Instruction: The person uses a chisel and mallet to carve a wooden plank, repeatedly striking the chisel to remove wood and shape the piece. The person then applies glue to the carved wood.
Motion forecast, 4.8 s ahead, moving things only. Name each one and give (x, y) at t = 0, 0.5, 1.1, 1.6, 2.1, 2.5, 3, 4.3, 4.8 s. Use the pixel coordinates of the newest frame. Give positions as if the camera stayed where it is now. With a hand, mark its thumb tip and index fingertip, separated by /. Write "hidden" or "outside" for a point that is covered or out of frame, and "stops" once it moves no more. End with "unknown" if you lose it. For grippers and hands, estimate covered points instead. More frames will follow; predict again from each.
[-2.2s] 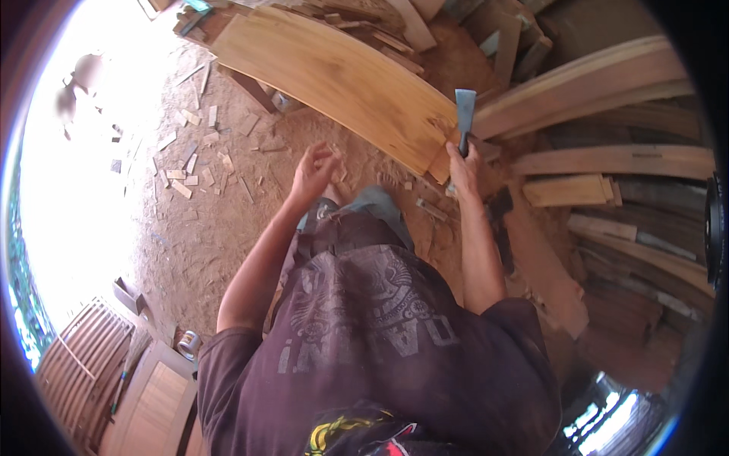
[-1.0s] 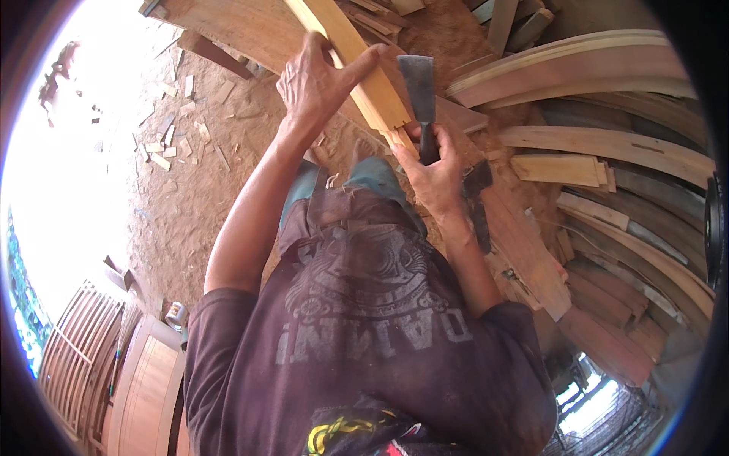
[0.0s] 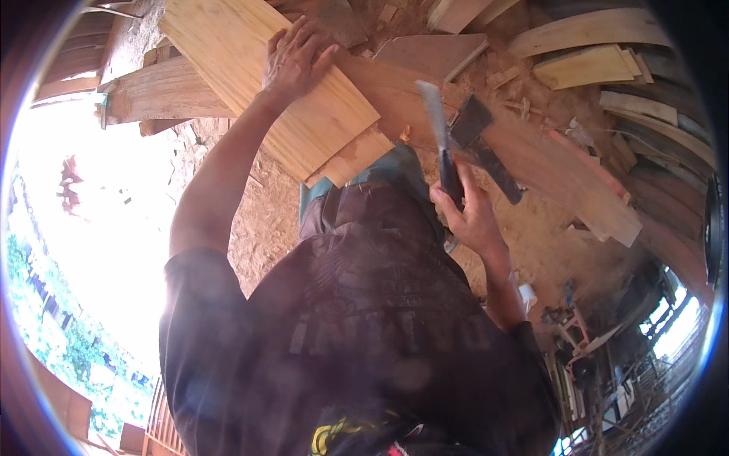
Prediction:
light wooden plank with tenon ends: (271, 85) (273, 87) (269, 79) (270, 84) (271, 73) (271, 79) (287, 84) (273, 110) (233, 117)
wide chisel with dark handle: (442, 142) (416, 173) (403, 167) (410, 175) (404, 155) (410, 170) (436, 137) (434, 128) (434, 128)
left hand: (333, 52)/(325, 33) (331, 51)/(325, 32) (331, 51)/(322, 37) (330, 52)/(323, 40) (328, 47)/(321, 33) (329, 47)/(321, 28) (304, 122)/(259, 109) (273, 146)/(268, 147) (272, 202)/(288, 190)
right hand: (440, 188)/(446, 161) (429, 200)/(429, 174) (416, 199)/(420, 176) (420, 195)/(421, 170) (416, 190)/(418, 170) (409, 197)/(423, 183) (432, 168)/(451, 150) (341, 183)/(346, 184) (284, 202)/(307, 192)

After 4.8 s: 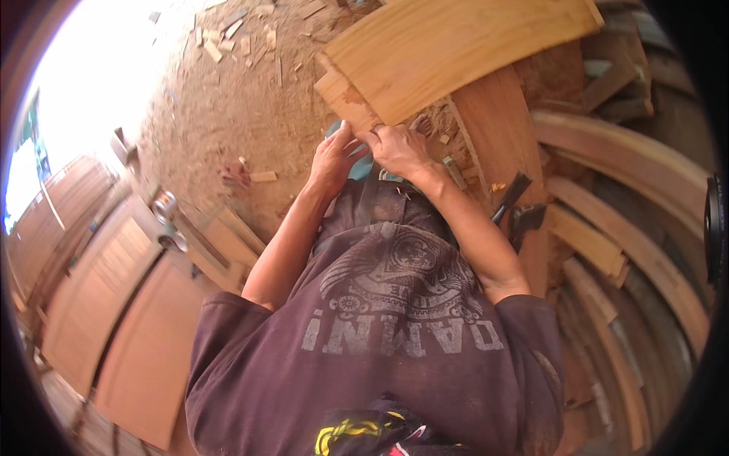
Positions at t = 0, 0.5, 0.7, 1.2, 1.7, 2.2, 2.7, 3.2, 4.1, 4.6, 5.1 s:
light wooden plank with tenon ends: (456, 43) (433, 28) (431, 27) (422, 33) (456, 28) (513, 36) (453, 10) (441, 10) stops
small white glue bottle: hidden hidden hidden hidden hidden hidden hidden hidden hidden (369, 40) (229, 96)
left hand: (343, 122)/(360, 125) (342, 120)/(363, 126) (335, 125)/(357, 136) (326, 131)/(349, 153) (334, 86)/(350, 105) (412, 75)/(416, 97) (343, 61)/(351, 80) (264, 121)/(266, 128) (238, 132)/(231, 127) (248, 123)/(241, 117) (231, 104)/(240, 88)
right hand: (361, 137)/(381, 147) (380, 52)/(379, 27) (374, 57)/(375, 31) (361, 61)/(364, 36) (396, 26)/(409, 7) (493, 29)/(507, 17) (425, 12)/outside (305, 2)/outside (391, 9)/(401, 5) (373, 39)/(375, 37) (228, 81)/(230, 86)

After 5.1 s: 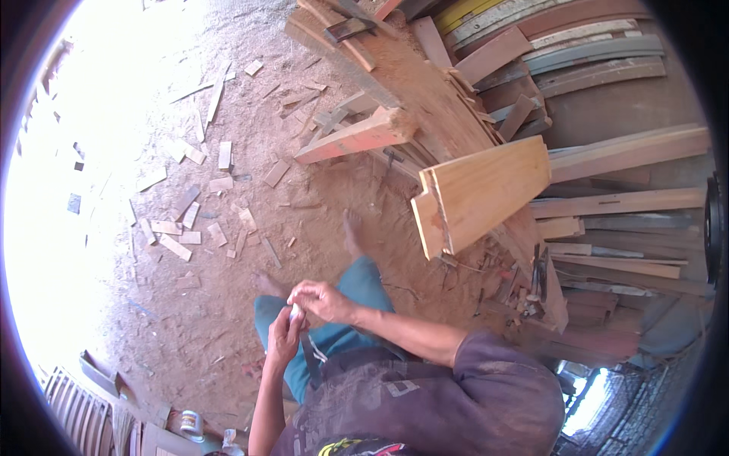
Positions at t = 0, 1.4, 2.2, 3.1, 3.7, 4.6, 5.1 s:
light wooden plank with tenon ends: (484, 192) (484, 192) (484, 192) (466, 172) stops
small white glue bottle: (296, 312) (425, 183) (407, 207) (439, 207) (429, 214) (435, 218) (433, 220)
small white bottle cap: hidden (443, 96) (449, 119) stops
left hand: (300, 318)/(293, 299) (436, 184)/(425, 175) (414, 207)/(396, 196) (402, 248)/(406, 231) (395, 242)/(403, 225) stops
right hand: (294, 299)/(293, 302) (445, 95)/(432, 96) (436, 108)/(440, 83) (441, 215)/(428, 207) (429, 224)/(420, 209) (432, 227)/(427, 213) (430, 231)/(427, 216)

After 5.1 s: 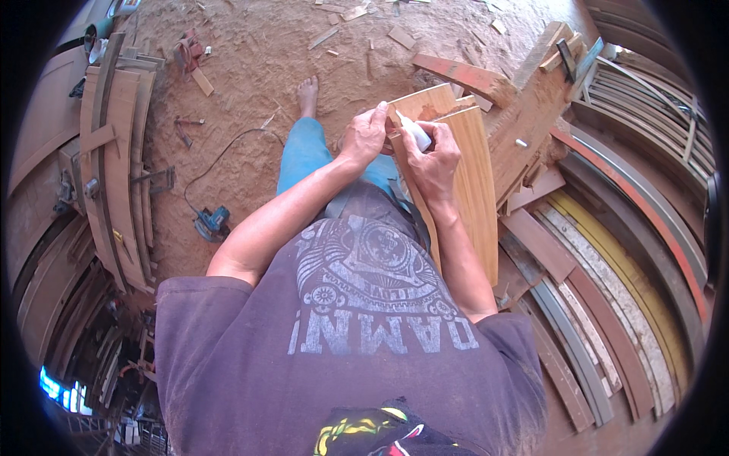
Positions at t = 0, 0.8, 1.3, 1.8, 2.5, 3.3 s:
light wooden plank with tenon ends: (460, 182) (460, 184) (455, 191) (457, 188) (451, 190) (442, 192)
small white glue bottle: (416, 133) (417, 141) (416, 142) (416, 143) (438, 142) (424, 135)
left hand: (382, 102)/(396, 119) (381, 102)/(393, 121) (382, 99)/(381, 118) (382, 101)/(386, 125) (387, 100)/(374, 112) (373, 93)/(361, 107)
right hand: (403, 132)/(419, 126) (408, 137)/(421, 132) (406, 139)/(418, 134) (406, 140)/(419, 135) (428, 138)/(437, 137) (415, 129)/(424, 128)

